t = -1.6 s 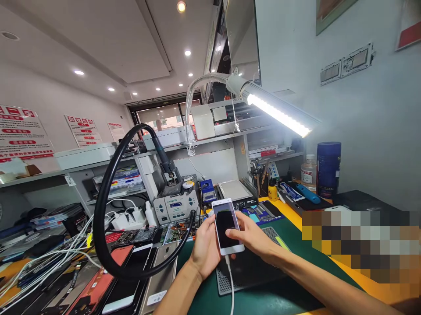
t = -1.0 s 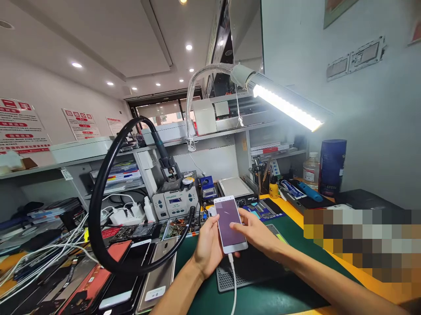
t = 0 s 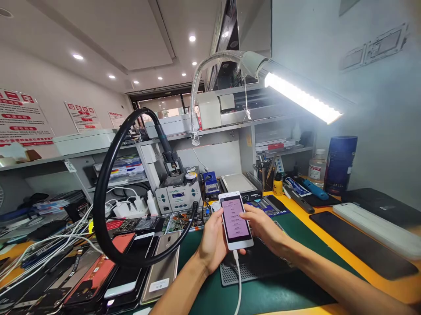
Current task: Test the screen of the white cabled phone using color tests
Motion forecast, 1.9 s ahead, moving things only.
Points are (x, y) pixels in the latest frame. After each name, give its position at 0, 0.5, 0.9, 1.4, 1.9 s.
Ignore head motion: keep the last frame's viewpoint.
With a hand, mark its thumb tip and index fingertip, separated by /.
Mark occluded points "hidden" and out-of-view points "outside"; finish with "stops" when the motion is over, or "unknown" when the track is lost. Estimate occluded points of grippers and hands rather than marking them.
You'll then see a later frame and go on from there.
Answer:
right hand: (238, 215)/(231, 214) (240, 206)/(233, 216) (241, 205)/(231, 216) (240, 219)/(231, 215) (238, 215)/(231, 215)

